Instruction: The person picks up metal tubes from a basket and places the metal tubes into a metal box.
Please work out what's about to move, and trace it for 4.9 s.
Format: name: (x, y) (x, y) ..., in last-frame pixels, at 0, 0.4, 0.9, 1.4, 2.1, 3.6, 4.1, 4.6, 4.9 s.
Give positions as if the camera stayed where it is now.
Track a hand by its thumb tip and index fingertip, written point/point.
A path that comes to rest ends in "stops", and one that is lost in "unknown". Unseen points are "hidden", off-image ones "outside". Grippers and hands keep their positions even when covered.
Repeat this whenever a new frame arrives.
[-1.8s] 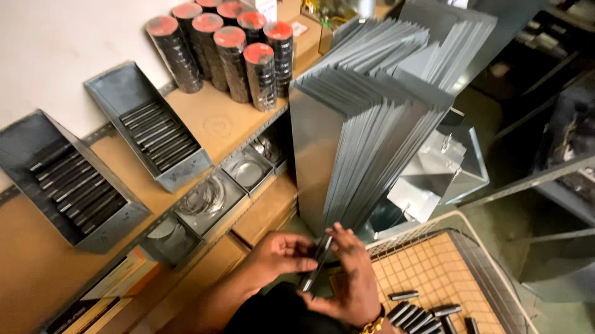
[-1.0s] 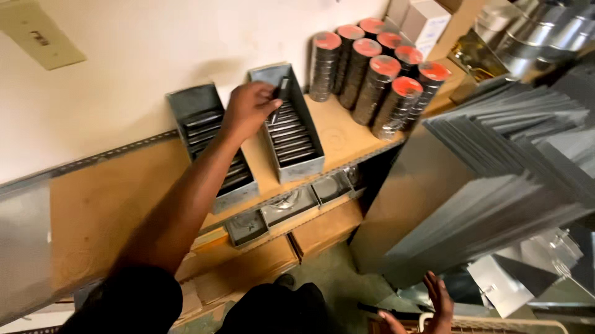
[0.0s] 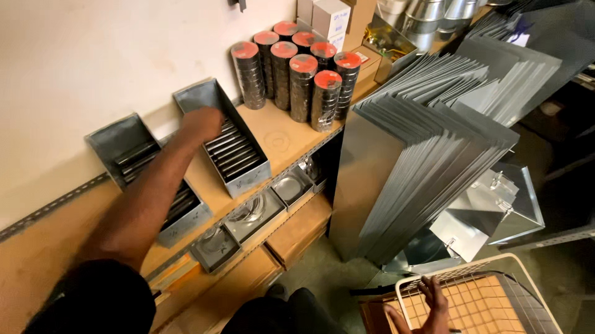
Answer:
dark metal tube: hidden hidden (446, 332) (441, 333) (385, 309) hidden hidden hidden hidden
left hand: (217, 125)/(216, 126) (334, 222)/(331, 222) (409, 320)/(410, 314) (398, 329)/(398, 325) (376, 314)/(377, 295) (206, 124)/(206, 124) (240, 146)/(246, 143) (411, 333)/(412, 322) outside
right hand: (388, 308)/(438, 279) (449, 333)/(482, 324) outside (427, 333)/(460, 320) outside/(397, 292) (382, 299)/(420, 266) unknown

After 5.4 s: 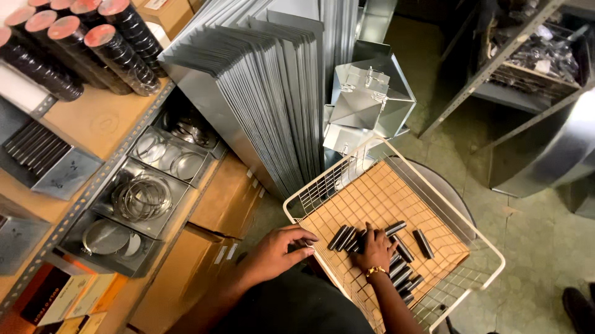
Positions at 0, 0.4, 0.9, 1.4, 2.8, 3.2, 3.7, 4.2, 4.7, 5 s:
dark metal tube: (362, 240) (314, 207) (210, 188) (39, 192) hidden hidden hidden hidden hidden hidden
dark metal tube: (403, 250) (403, 250) (403, 250) (403, 250) (403, 250) (403, 250) (396, 246) (390, 243) (395, 227) (316, 222)
left hand: (311, 250)/(317, 241) (302, 225)/(305, 206) (209, 206)/(212, 196) (48, 204)/(44, 192) (77, 119)/(86, 117) (268, 211)/(270, 205) (318, 238)/(318, 228) (317, 236)/(317, 229) (322, 236)/(327, 220) (298, 230)/(301, 204)
right hand: (350, 252)/(369, 222) (306, 225)/(323, 183) (220, 234)/(214, 173) (166, 220)/(153, 163) (285, 221)/(307, 201) (345, 261)/(361, 250) (394, 243)/(401, 246) (388, 247)/(395, 245) (389, 233)/(397, 225) (312, 226)/(316, 210)

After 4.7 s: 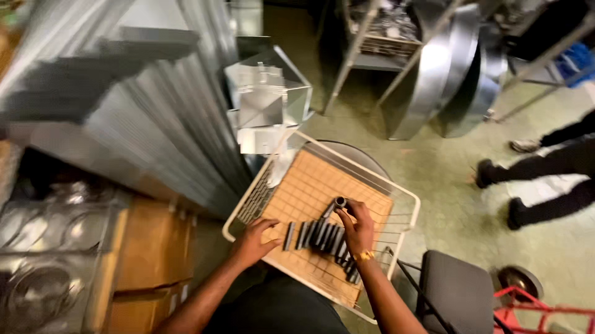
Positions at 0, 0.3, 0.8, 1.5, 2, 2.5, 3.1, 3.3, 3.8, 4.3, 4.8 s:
dark metal tube: (340, 203) (268, 237) (57, 314) outside hidden hidden hidden hidden hidden hidden hidden
dark metal tube: (289, 236) (289, 236) (289, 236) (289, 236) (289, 236) (289, 236) (289, 236) (289, 236) (286, 245) (283, 254) (298, 235)
left hand: (281, 240)/(280, 223) (261, 250)/(255, 223) (89, 318)/(73, 299) outside outside outside (256, 250)/(256, 247) (283, 259)/(285, 242) (286, 247)/(290, 232) (283, 236)/(283, 223) (299, 242)/(292, 219)
right hand: (338, 211)/(342, 202) (274, 240)/(273, 223) (146, 291)/(139, 256) (101, 276)/(76, 252) (139, 245)/(126, 221) (129, 274)/(118, 250) (261, 266)/(266, 250) (301, 272)/(304, 259) (335, 270)/(336, 262) (330, 267)/(331, 258) (305, 253)/(308, 239)

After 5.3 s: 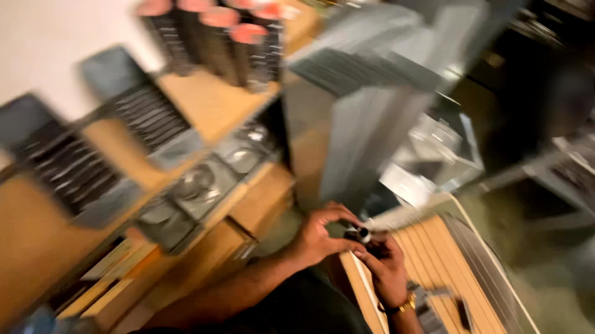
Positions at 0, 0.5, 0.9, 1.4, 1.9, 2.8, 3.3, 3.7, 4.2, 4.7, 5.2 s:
dark metal tube: (361, 235) (181, 140) (134, 62) hidden hidden hidden hidden hidden hidden hidden hidden
dark metal tube: (392, 281) (392, 281) (392, 281) (392, 281) (392, 281) (376, 271) (387, 260) (338, 255) (146, 108) hidden hidden
left hand: (363, 247)/(361, 226) (187, 141)/(182, 128) (135, 71)/(130, 70) (148, 77)/(146, 86) (174, 124)/(182, 120) (353, 262)/(355, 248) (357, 254)/(356, 244) (340, 264)/(339, 250) (152, 118)/(149, 121) (132, 86)/(135, 84) (129, 72)/(128, 78)
right hand: (357, 251)/(368, 248) (304, 226)/(306, 201) (325, 218)/(327, 200) (339, 225)/(343, 213) (359, 242)/(365, 236) (369, 281)/(390, 257) (377, 273)/(416, 239) (332, 278)/(367, 238) (296, 252)/(311, 200) (277, 222)/(293, 186) (287, 238)/(309, 201)

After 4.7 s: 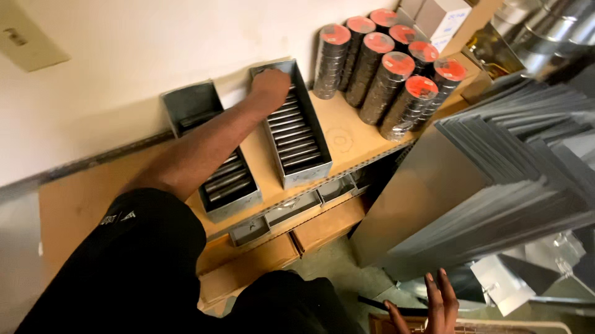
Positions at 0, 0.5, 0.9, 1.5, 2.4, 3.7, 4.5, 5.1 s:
dark metal tube: outside outside outside outside outside (287, 94) hidden hidden
left hand: (275, 94)/(278, 92) (281, 83)/(277, 87) (407, 294)/(396, 282) outside outside (286, 104)/(288, 92) (327, 110)/(325, 99) outside
right hand: (386, 300)/(427, 277) (391, 322)/(434, 297) outside outside outside (398, 256)/(396, 248) (436, 316)/(433, 306) outside

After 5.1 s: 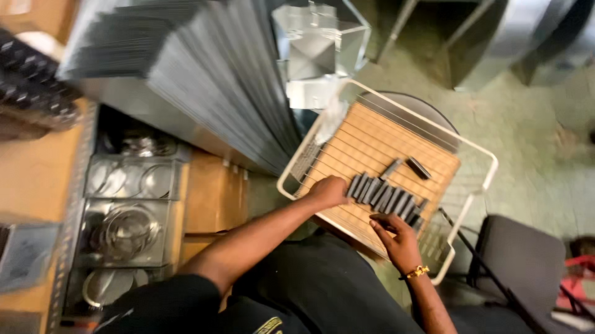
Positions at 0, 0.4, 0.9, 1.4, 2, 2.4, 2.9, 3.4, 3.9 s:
dark metal tube: (353, 186) (353, 186) (369, 182) (279, 215) (154, 225) outside hidden hidden hidden
left hand: (349, 204)/(341, 199) (354, 192)/(344, 193) (363, 190)/(360, 195) (271, 230)/(254, 228) (141, 238)/(129, 231) outside outside outside (118, 199)/(116, 192)
right hand: (370, 222)/(371, 216) (414, 240)/(410, 237) (402, 219)/(399, 221) (293, 214)/(290, 204) (173, 219)/(170, 210) (107, 238)/(88, 203) (90, 212)/(74, 187) (125, 200)/(113, 178) (228, 197)/(220, 172)

